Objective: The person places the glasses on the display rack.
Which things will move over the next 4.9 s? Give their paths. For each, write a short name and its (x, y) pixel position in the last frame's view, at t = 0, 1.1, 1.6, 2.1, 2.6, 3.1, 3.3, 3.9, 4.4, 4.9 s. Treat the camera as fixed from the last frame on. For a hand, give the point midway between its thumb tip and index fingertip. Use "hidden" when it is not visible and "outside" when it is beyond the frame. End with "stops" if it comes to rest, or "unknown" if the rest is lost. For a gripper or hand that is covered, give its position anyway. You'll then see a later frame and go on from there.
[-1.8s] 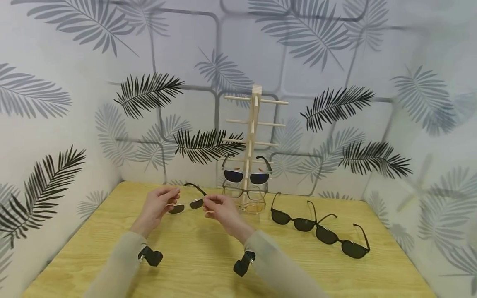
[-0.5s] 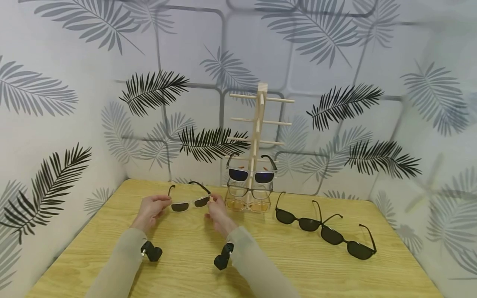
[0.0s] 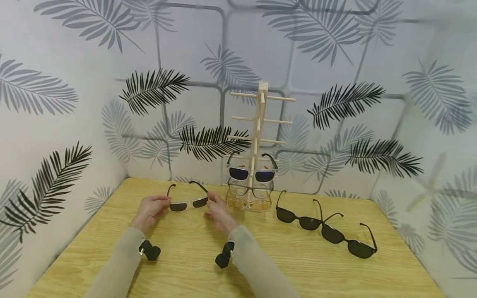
silver-framed sunglasses: (189, 204) (178, 218) (185, 220) (190, 218) (193, 210) (202, 204) (204, 202) (218, 192) (237, 183) (251, 171)
left hand: (178, 196) (168, 202) (169, 204) (175, 200) (176, 192) (184, 185) (186, 182) (198, 172) (214, 164) (227, 152)
right hand: (211, 194) (205, 203) (212, 204) (217, 200) (222, 192) (230, 185) (233, 183) (249, 175) (266, 166) (278, 156)

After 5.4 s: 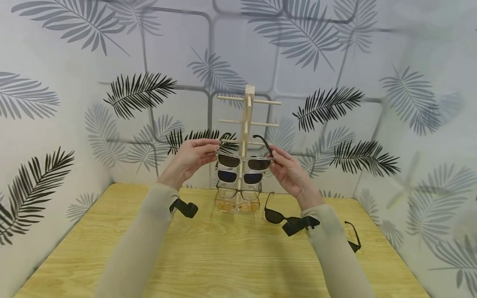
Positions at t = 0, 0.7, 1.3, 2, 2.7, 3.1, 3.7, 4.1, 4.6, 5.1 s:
left hand: (221, 144) (224, 140) (224, 141) (220, 142) (218, 155) (229, 170) (256, 189) (267, 196) (278, 200) (290, 207)
right hand: (271, 148) (268, 144) (268, 145) (271, 150) (274, 175) (284, 185) (297, 199) (301, 203) (310, 209) (327, 214)

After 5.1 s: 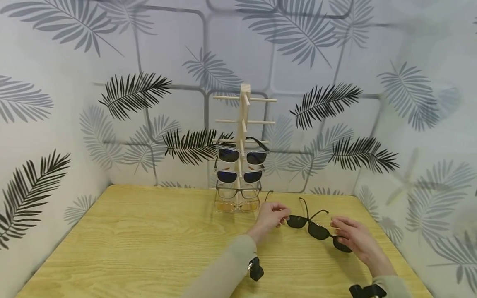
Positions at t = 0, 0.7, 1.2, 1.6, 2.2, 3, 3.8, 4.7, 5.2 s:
black sunglasses: (332, 237) (332, 237) (338, 240) (339, 244) (333, 243) (317, 235) (313, 229) (302, 207) (296, 196)
left hand: (288, 206) (304, 215) (308, 216) (309, 219) (302, 219) (287, 212) (283, 202) (268, 180) (260, 171)
right hand: (325, 212) (354, 225) (352, 230) (352, 233) (346, 228) (331, 216) (328, 208) (317, 186) (311, 174)

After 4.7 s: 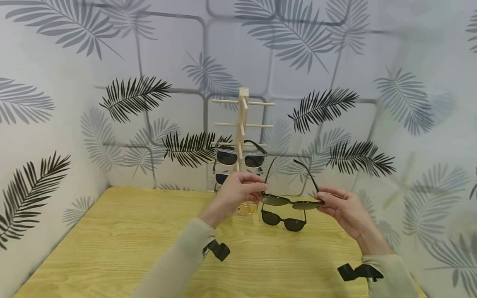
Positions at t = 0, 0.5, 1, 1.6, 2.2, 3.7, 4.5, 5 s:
black sunglasses: (291, 203) (283, 192) (274, 182) (258, 166) (247, 151) (242, 133) stops
left hand: (265, 183) (258, 174) (249, 165) (232, 152) (223, 138) (219, 124) (216, 126) (213, 126)
right hand: (314, 188) (308, 177) (298, 167) (284, 151) (274, 136) (264, 126) (265, 126) (269, 130)

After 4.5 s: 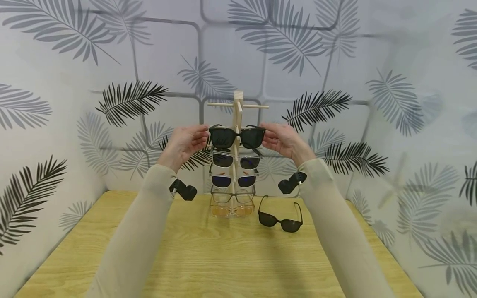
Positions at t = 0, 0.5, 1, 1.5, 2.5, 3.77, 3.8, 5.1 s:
black sunglasses: (279, 222) (279, 222) (279, 222) (279, 222) (279, 222) (279, 221) (279, 222) (289, 230)
left hand: (211, 128) (208, 129) (218, 139) (240, 170) (263, 205) (265, 206) (265, 206) (266, 214)
right hand: (260, 128) (264, 132) (268, 146) (272, 173) (279, 205) (296, 212) (296, 212) (303, 215)

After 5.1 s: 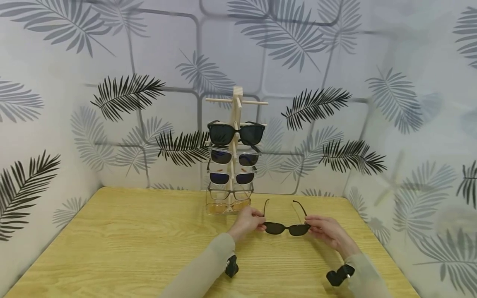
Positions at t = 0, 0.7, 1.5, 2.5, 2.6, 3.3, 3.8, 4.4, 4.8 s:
black sunglasses: (287, 228) (291, 228) (296, 219) (294, 191) (295, 191) (297, 172) (296, 159) (285, 139) (269, 131)
left hand: (264, 212) (267, 211) (270, 199) (265, 173) (266, 172) (266, 154) (263, 140) (253, 122) (238, 115)
right hand: (301, 212) (308, 212) (316, 203) (317, 179) (318, 178) (323, 162) (323, 149) (312, 130) (297, 122)

